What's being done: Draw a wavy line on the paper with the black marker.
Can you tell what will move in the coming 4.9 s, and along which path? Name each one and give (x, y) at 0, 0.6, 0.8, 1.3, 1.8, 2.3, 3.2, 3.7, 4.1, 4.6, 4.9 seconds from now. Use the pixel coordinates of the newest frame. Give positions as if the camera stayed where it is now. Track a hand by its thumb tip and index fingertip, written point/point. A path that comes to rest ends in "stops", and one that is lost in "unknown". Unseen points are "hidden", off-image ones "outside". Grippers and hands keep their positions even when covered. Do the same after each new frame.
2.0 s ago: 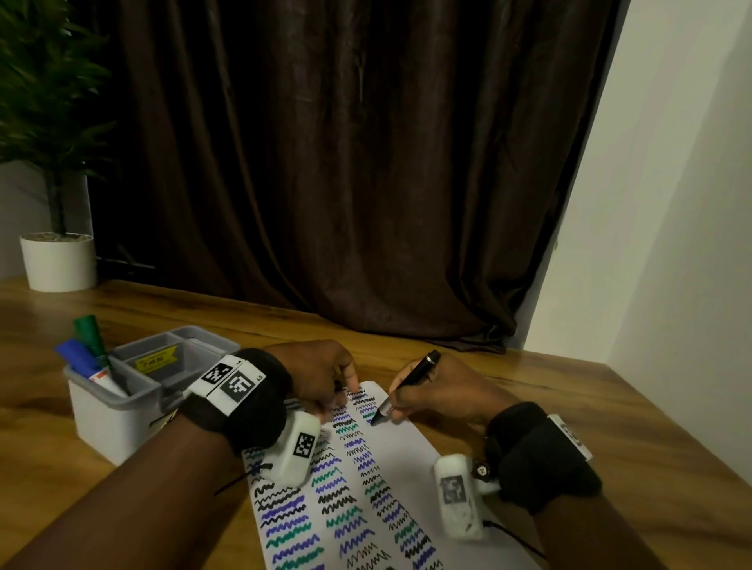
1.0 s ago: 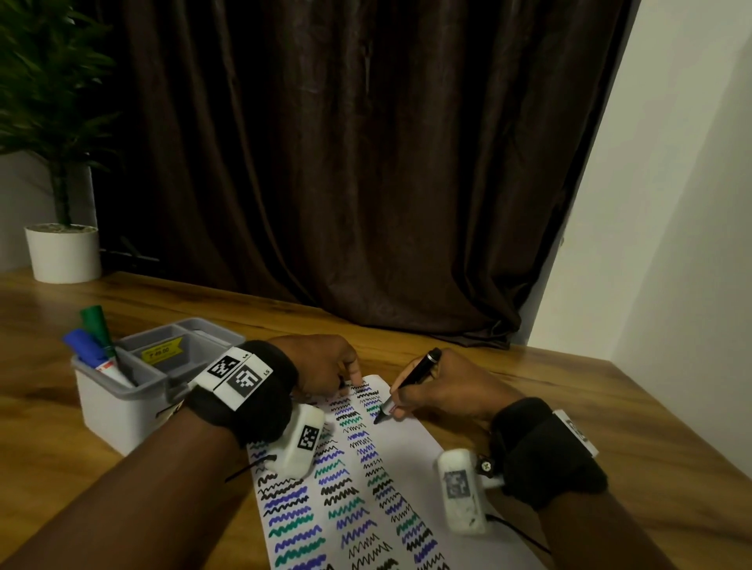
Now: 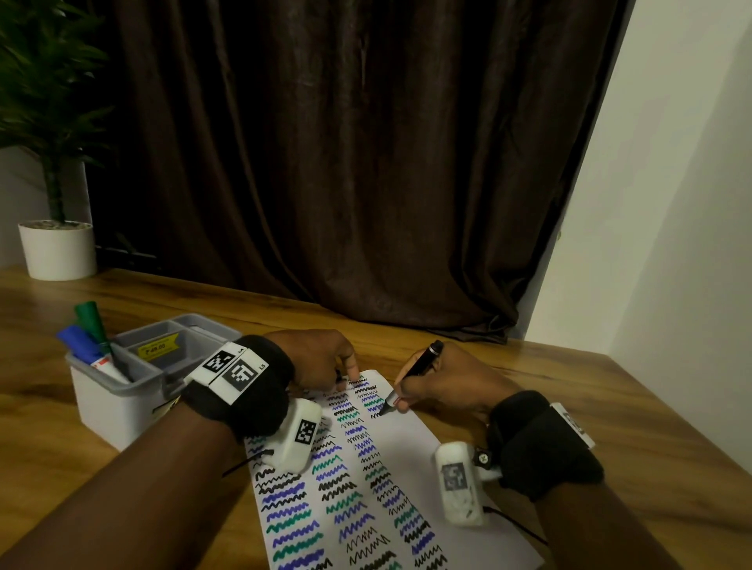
black marker with silver band: (412, 375) (416, 373) (417, 373) (419, 372) (434, 334) (447, 308) (420, 313) (414, 315) (418, 310) (353, 265) (167, 268)
left hand: (327, 386)/(356, 383) (326, 384)/(356, 382) (326, 384)/(356, 381) (329, 384)/(358, 383) (360, 353)/(368, 314) (363, 326)/(366, 311) (398, 305)/(401, 325) (395, 309)/(385, 331) (396, 307)/(397, 313) (329, 246)/(327, 229) (153, 226)/(144, 198)
right hand: (398, 390)/(397, 390) (403, 384)/(402, 384) (401, 385)/(403, 383) (399, 389)/(411, 375) (418, 337)/(414, 341) (432, 303)/(422, 301) (402, 323)/(398, 307) (398, 326)/(393, 309) (405, 319)/(402, 304) (381, 356)/(381, 348) (371, 402)/(372, 403)

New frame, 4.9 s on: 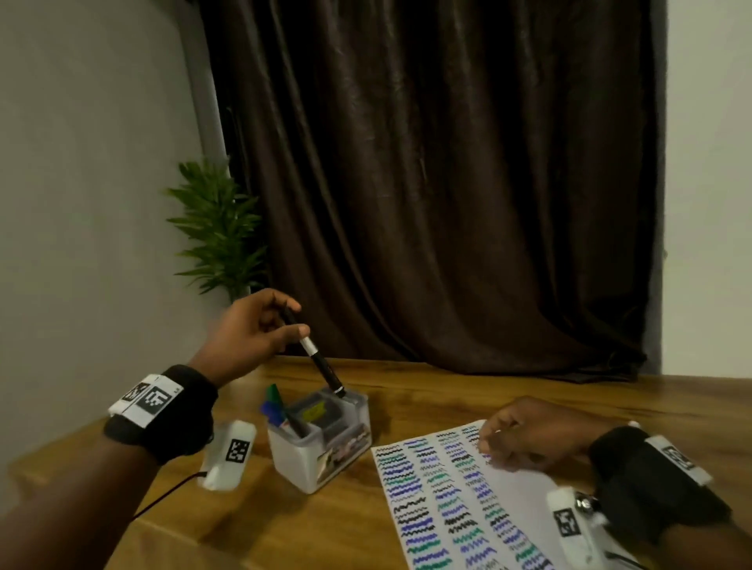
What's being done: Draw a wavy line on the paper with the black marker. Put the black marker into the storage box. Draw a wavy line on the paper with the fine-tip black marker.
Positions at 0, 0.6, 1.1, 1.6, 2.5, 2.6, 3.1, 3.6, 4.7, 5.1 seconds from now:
black marker with silver band: (315, 354) (292, 419) (288, 418) stops
white-barrelled fine-tip black marker: hidden hidden hidden (611, 454) (537, 355) (530, 359) (510, 362) (513, 363) (522, 349) (521, 371)
left hand: (305, 329)/(298, 312) (299, 402)/(296, 389) (417, 331)/(416, 327) (486, 390)/(485, 385) (490, 367)/(497, 381) (490, 365)/(497, 379) (489, 368)/(491, 389) (491, 366)/(492, 388) (468, 348)/(479, 352) (482, 362)/(488, 362)
right hand: (477, 444)/(481, 447) (475, 451)/(478, 449) (496, 416)/(500, 425) (597, 441)/(614, 431) (528, 358)/(519, 362) (520, 366)/(513, 364) (499, 375)/(492, 377) (499, 372)/(491, 379) (522, 347)/(515, 343) (497, 371)/(499, 359)

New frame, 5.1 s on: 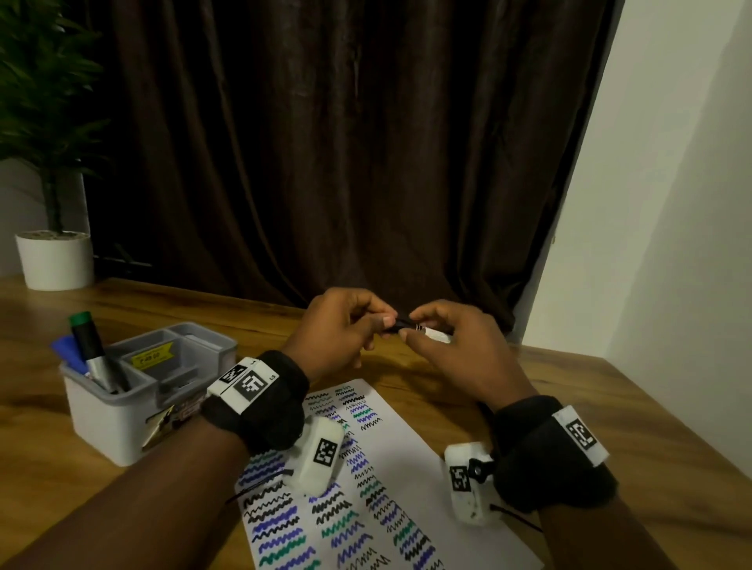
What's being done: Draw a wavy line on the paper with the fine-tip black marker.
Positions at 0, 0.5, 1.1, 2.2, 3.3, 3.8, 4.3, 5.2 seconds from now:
white-barrelled fine-tip black marker: (428, 331) (422, 339) (429, 339) (403, 380) (403, 386) (406, 383) (409, 381) (424, 357)
left hand: (388, 317)/(395, 318) (392, 323)/(397, 327) (367, 330)/(368, 340) (360, 360)/(355, 375) (360, 359)/(353, 376) (360, 360)/(354, 378) (358, 362)/(352, 377) (355, 355)/(351, 369)
right hand: (403, 329)/(407, 316) (393, 331)/(388, 337) (427, 336)/(417, 319) (391, 396)/(383, 399) (386, 403)/(384, 405) (390, 398)/(388, 403) (393, 399)/(391, 404) (403, 367)/(403, 370)

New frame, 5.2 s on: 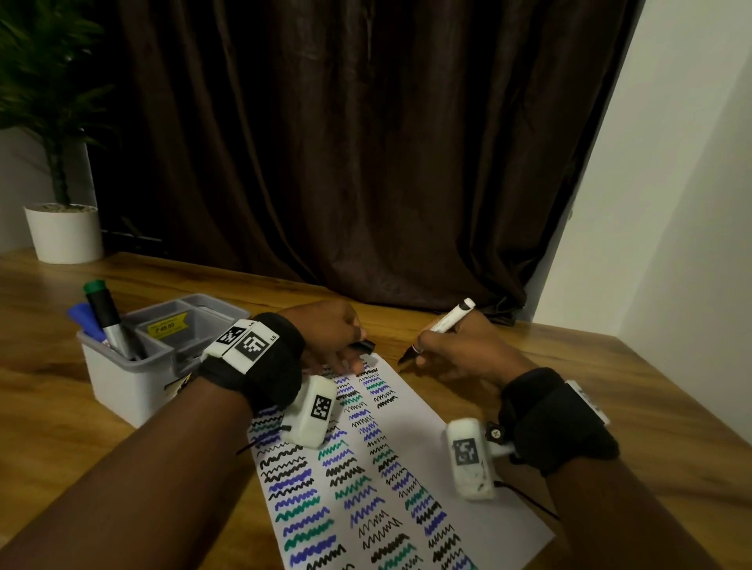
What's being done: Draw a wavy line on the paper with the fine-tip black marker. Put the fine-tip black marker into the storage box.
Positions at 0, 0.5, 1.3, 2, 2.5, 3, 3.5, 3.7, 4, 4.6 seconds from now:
white-barrelled fine-tip black marker: (438, 330) (458, 289) (420, 295) (396, 275) (279, 235) (223, 286) (245, 300) stops
left hand: (368, 328)/(364, 342) (375, 276)/(378, 284) (402, 288)/(407, 302) (378, 269)/(377, 270) (284, 196)/(269, 205) (241, 284)/(227, 271) (326, 240)/(306, 232) (399, 229)/(386, 231) (402, 297)/(396, 295) (391, 325)/(384, 322)
right hand: (416, 340)/(416, 343) (446, 279)/(431, 280) (413, 299)/(411, 290) (395, 325)/(406, 315) (385, 360)/(392, 358) (386, 363)/(393, 365) (397, 350)/(403, 354) (421, 329)/(424, 337) (491, 342)/(498, 351) (492, 405)/(512, 384)

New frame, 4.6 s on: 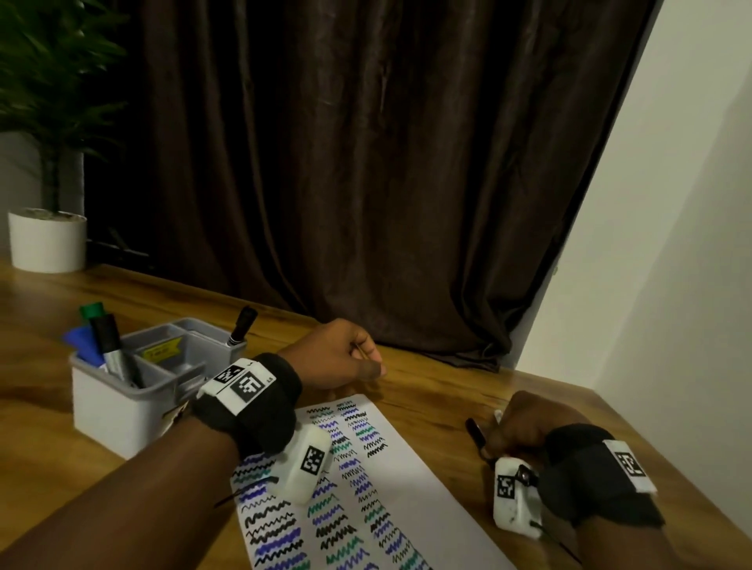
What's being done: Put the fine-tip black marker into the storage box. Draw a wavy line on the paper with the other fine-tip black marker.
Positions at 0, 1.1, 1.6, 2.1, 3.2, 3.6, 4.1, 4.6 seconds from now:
dark-barrelled fine-tip black marker: (481, 442) (430, 346) (443, 350) (418, 405) (411, 414) (415, 412) (418, 411) (422, 409)
left hand: (386, 368)/(379, 364) (406, 350)/(409, 369) (377, 375)/(390, 352) (363, 407)/(373, 397) (361, 416)/(370, 396) stops
right hand: (481, 457)/(501, 436) (414, 348)/(411, 354) (438, 337)/(427, 354) (405, 410)/(400, 418) (398, 424)/(393, 426) (400, 421)/(395, 423) (406, 422)/(402, 421) (409, 419)/(406, 420)

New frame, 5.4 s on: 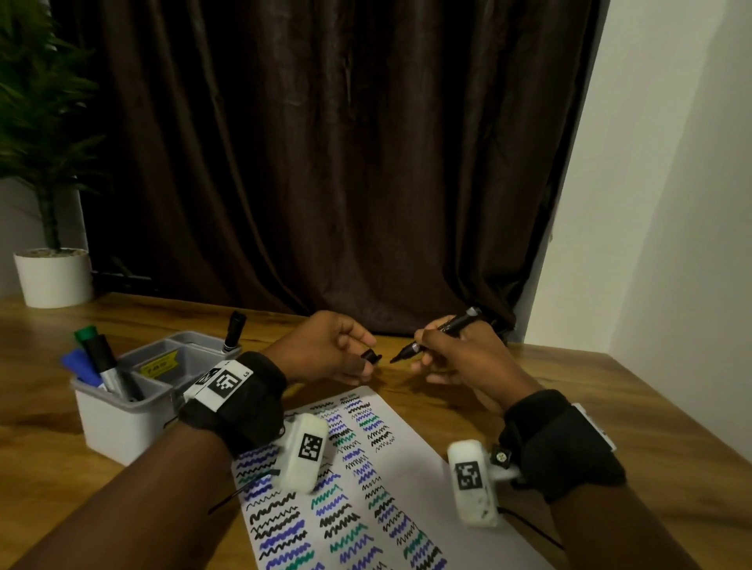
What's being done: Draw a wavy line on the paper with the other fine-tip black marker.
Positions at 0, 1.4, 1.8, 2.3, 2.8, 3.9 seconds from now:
dark-barrelled fine-tip black marker: (436, 335) (402, 331) (403, 335) (399, 333) (400, 332) (194, 234)
left hand: (366, 371)/(372, 346) (382, 327)/(380, 336) (389, 330)/(389, 339) (387, 325)/(388, 337) (387, 328)/(387, 337) (196, 202)/(187, 210)
right hand: (418, 331)/(417, 337) (412, 305)/(398, 328) (407, 312)/(398, 335) (402, 312)/(399, 348) (404, 312)/(400, 347) (420, 294)/(405, 318)

